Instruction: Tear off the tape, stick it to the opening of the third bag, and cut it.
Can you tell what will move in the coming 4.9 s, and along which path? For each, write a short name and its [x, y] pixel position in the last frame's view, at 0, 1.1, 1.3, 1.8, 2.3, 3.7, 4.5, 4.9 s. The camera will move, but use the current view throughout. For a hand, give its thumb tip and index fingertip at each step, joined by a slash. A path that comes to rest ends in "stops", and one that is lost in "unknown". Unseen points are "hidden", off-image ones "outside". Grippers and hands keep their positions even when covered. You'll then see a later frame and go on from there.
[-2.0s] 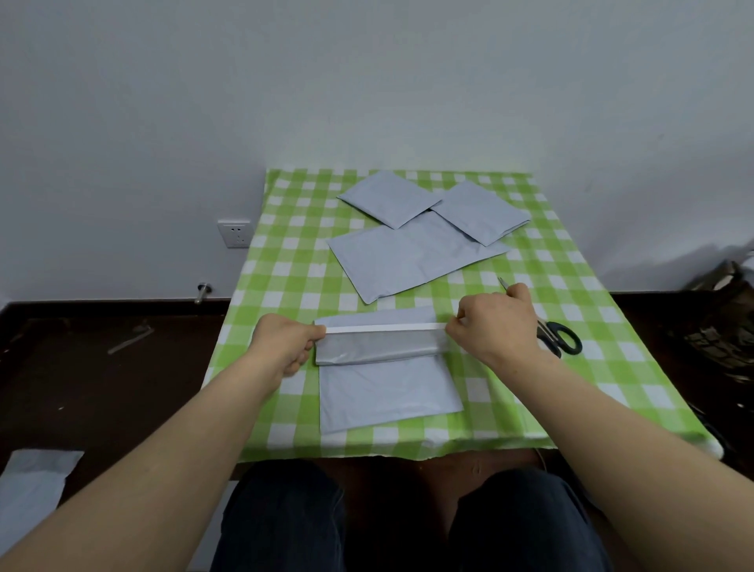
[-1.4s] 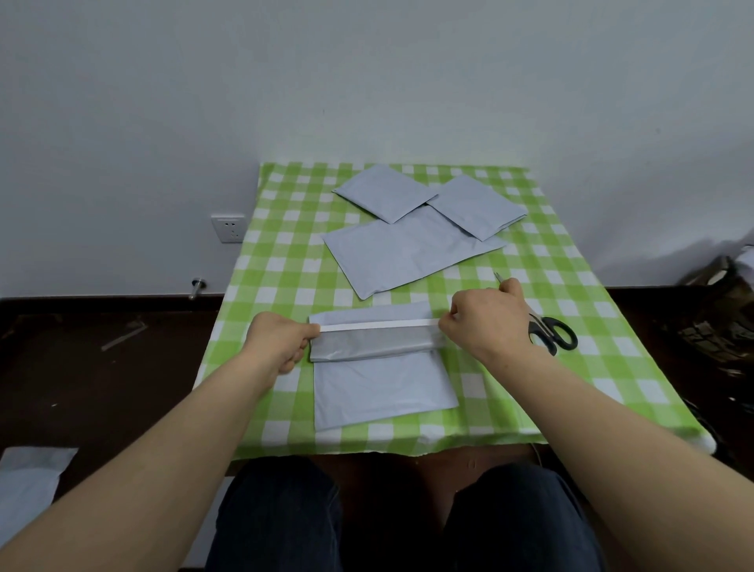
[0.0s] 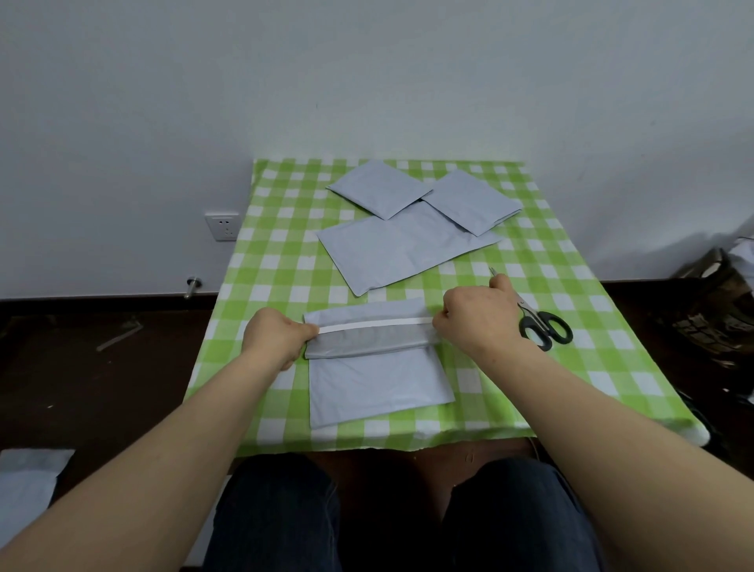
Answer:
gray plastic mailer bag: [377, 360] [401, 376] [405, 375] [404, 369] [417, 371] [415, 379] stops
thin white tape roll: hidden hidden hidden [477, 276] [455, 284] [406, 285] [396, 285] [396, 289]
black-handled scissors: [536, 318] [536, 318] [536, 318] [536, 318] [536, 318] [493, 373] [460, 361] [458, 366]
white tape backing strip: [375, 323] [364, 323] [367, 324] [360, 326] [354, 320] [344, 333] stops
left hand: [314, 329]/[300, 342] [406, 333]/[405, 323] [410, 335]/[416, 312] [420, 331]/[417, 319] [432, 289]/[421, 291] [395, 301]/[403, 311] [391, 308]/[402, 311] [385, 311]/[403, 309]
right hand: [457, 304]/[462, 316] [439, 303]/[469, 322] [458, 299]/[474, 313] [464, 290]/[458, 295] [446, 298]/[433, 282] [497, 343]/[476, 410] [458, 339]/[445, 379] [455, 347]/[444, 389]

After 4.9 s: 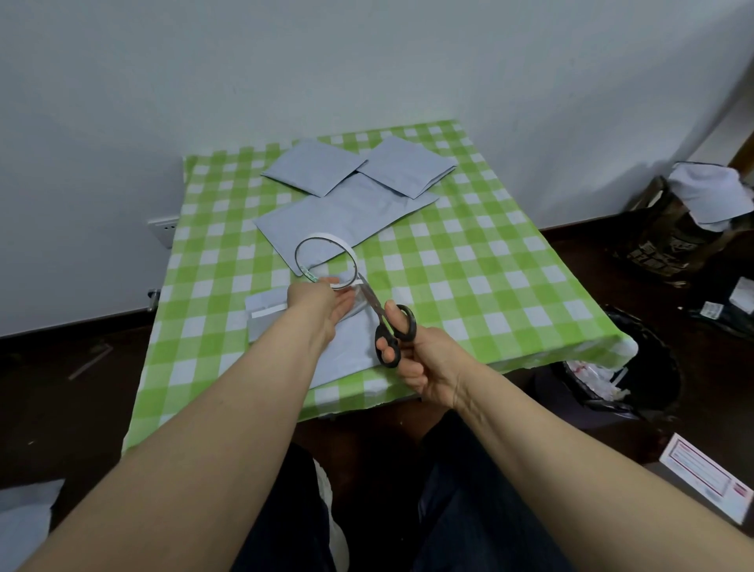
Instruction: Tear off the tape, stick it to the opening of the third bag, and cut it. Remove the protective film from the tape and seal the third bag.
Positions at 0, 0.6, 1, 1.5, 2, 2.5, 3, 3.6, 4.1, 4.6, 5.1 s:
gray plastic mailer bag: [337, 344] [337, 344] [337, 344] [337, 344] [337, 344] [337, 344] [332, 332] [321, 330] stops
thin white tape roll: [326, 262] [324, 264] [320, 265] [319, 265] [322, 265] [356, 245] [442, 251] stops
black-handled scissors: [386, 322] [378, 317] [375, 306] [374, 309] [451, 258] [459, 278] stops
white tape backing strip: [271, 310] [271, 310] [271, 310] [271, 310] [271, 310] [271, 310] [336, 291] [323, 292] [334, 278] stops
left hand: [325, 285]/[340, 280] [324, 288]/[339, 281] [320, 288]/[337, 282] [321, 291]/[336, 283] [321, 291]/[338, 284] [350, 267]/[358, 267] [321, 285]/[330, 273] [328, 294]/[327, 286] [334, 268]/[331, 254] [336, 273]/[329, 255] [335, 275]/[329, 257]
right hand: [381, 306]/[380, 347] [373, 298]/[371, 345] [378, 286]/[369, 339] [373, 289]/[373, 335] [443, 276]/[453, 290] [377, 291]/[384, 268] [460, 244]/[475, 255] [363, 281]/[367, 284] [357, 272]/[369, 255] [358, 268]/[362, 281] [365, 261]/[370, 286]

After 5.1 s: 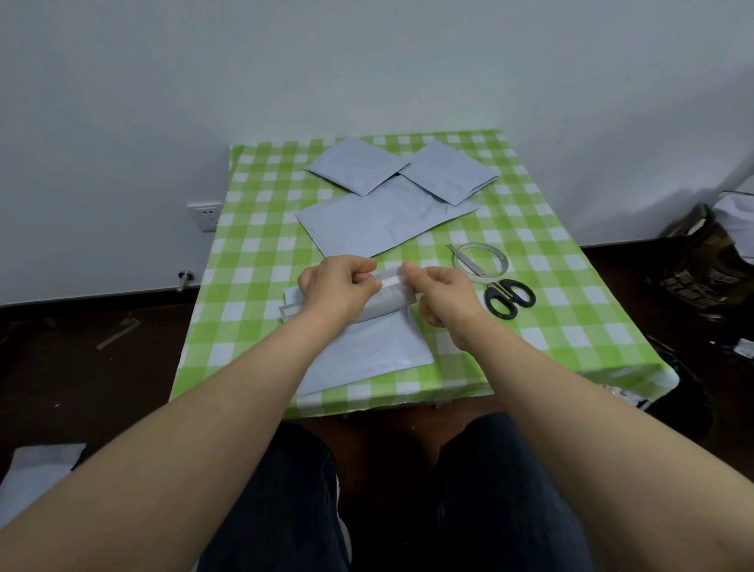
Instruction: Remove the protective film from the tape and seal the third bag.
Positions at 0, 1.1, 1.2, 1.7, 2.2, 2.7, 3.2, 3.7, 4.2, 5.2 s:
gray plastic mailer bag: [363, 330] [371, 333] [372, 333] [369, 334] [367, 331] [363, 329] [363, 329] [364, 324] [364, 324] [352, 309]
white tape backing strip: [386, 281] [301, 312] [302, 312] [301, 313] [380, 268] [355, 270] [333, 277] [290, 279] [235, 262] [554, 222]
left hand: [377, 274]/[371, 256] [396, 264]/[390, 266] [396, 266]/[390, 267] [388, 270]/[387, 273] [370, 270]/[378, 276] [332, 273]/[336, 274] [302, 283]/[302, 282] [231, 280]/[241, 281] [152, 271]/[179, 263] [448, 221]/[455, 225]
right hand: [408, 264]/[411, 289] [400, 282]/[397, 280] [401, 283]/[396, 280] [397, 284]/[391, 284] [405, 276]/[405, 278] [416, 283]/[418, 283] [423, 294]/[422, 294] [428, 300]/[425, 304] [425, 311]/[420, 316] [578, 267]/[578, 272]

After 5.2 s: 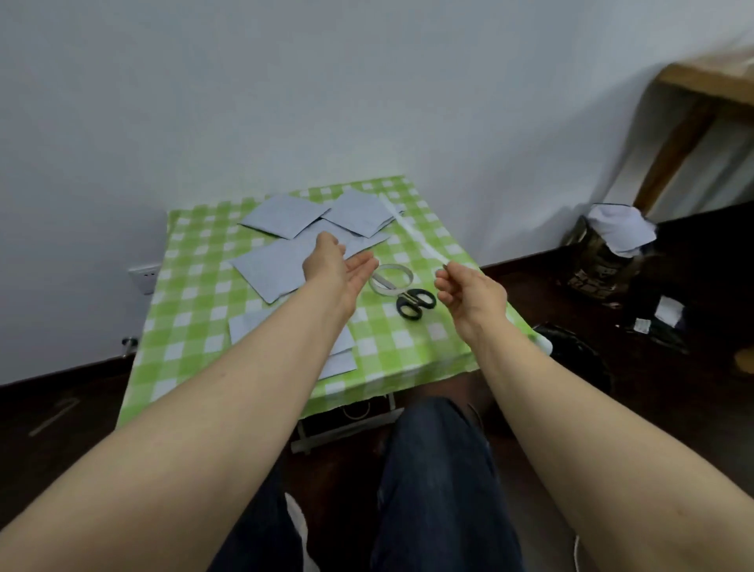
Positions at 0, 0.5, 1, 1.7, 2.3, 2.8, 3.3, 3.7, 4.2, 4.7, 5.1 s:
gray plastic mailer bag: [283, 334] [283, 334] [283, 334] [283, 334] [283, 334] [296, 342] [296, 338] stops
white tape backing strip: [416, 235] [597, 330] [567, 363] hidden hidden hidden hidden hidden hidden hidden hidden
left hand: [341, 244]/[351, 247] [549, 283]/[558, 292] [564, 288]/[569, 295] [476, 282]/[480, 286] [299, 361]/[309, 360] [329, 405]/[335, 357] [302, 375]/[305, 348] [209, 353]/[239, 379] [238, 374]/[240, 379] [249, 378]/[243, 382] [243, 391]/[234, 395]
right hand: [446, 266]/[445, 270] [617, 367]/[623, 367] [578, 371]/[585, 370] [537, 291]/[533, 281] [349, 326]/[361, 339] [325, 323]/[330, 327] [313, 291]/[319, 300] [326, 313]/[336, 323] [331, 331]/[338, 342] [336, 350]/[347, 354] [339, 364]/[354, 357]

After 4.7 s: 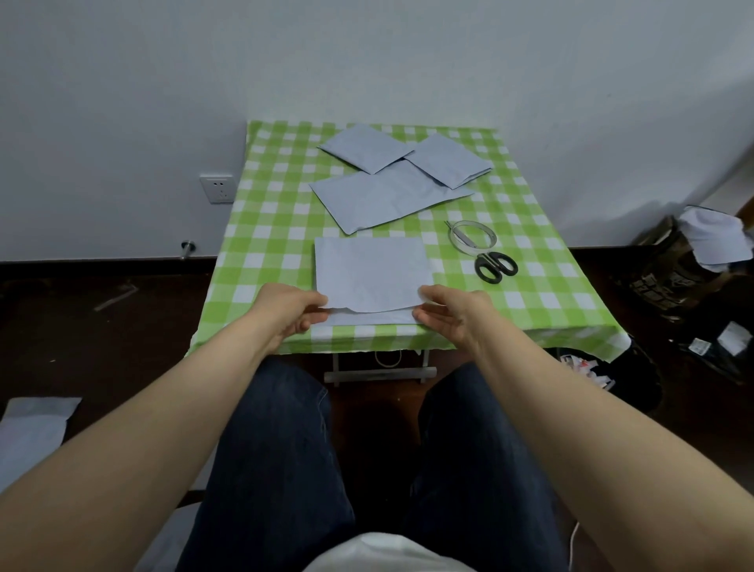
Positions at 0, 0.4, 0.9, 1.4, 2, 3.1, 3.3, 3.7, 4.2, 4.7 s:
left hand: [327, 302]/[320, 304] [321, 313]/[313, 314] [316, 318]/[310, 316] stops
right hand: [415, 294]/[421, 301] [414, 308]/[429, 306] [414, 314]/[428, 311] [415, 316]/[428, 314] [412, 317]/[427, 318] [411, 318]/[430, 322] stops

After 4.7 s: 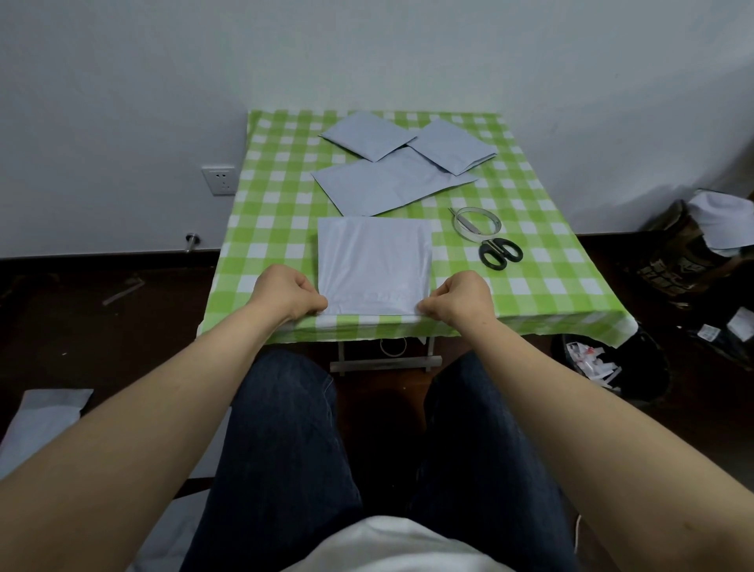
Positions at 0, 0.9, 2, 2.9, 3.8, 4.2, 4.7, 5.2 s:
left hand: [319, 306]/[314, 305] [326, 305]/[346, 284] [372, 347]/[381, 321] [331, 348]/[329, 323] [351, 354]/[362, 302] [326, 342]/[325, 320] [328, 355]/[331, 315] [351, 350]/[357, 295]
right hand: [421, 308]/[435, 310] [423, 309]/[435, 312] [436, 290]/[427, 287] [430, 338]/[420, 307] [401, 338]/[384, 298] [428, 324]/[420, 305] [409, 339]/[398, 302] [400, 333]/[392, 302]

